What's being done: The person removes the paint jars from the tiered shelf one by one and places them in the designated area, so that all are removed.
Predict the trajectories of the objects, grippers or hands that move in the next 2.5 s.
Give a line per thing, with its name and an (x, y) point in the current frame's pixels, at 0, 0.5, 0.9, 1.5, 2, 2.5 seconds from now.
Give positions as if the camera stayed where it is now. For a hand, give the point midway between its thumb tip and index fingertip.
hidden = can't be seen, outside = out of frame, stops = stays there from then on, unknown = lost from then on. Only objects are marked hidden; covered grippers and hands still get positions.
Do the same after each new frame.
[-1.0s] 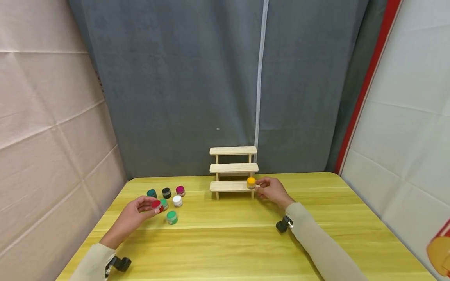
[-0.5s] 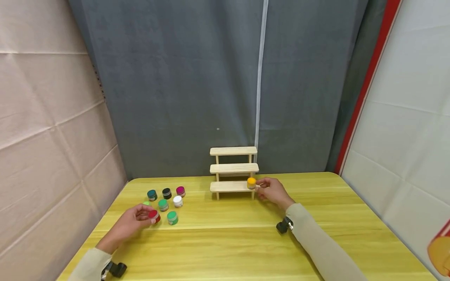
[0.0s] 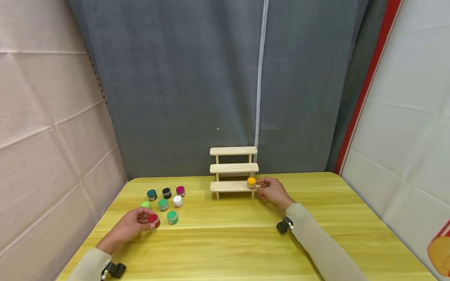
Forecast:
left hand: (153, 222) (152, 221) (153, 215) (162, 202) (174, 196) (191, 192)

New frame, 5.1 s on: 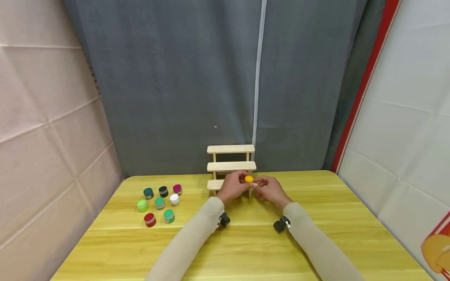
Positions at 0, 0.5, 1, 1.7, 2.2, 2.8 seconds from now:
yellow-lidded paint jar: (249, 180) (248, 181) (240, 184) (228, 190) (218, 194) (193, 200)
left hand: (252, 182) (251, 182) (244, 185) (231, 190) (221, 195) (197, 200)

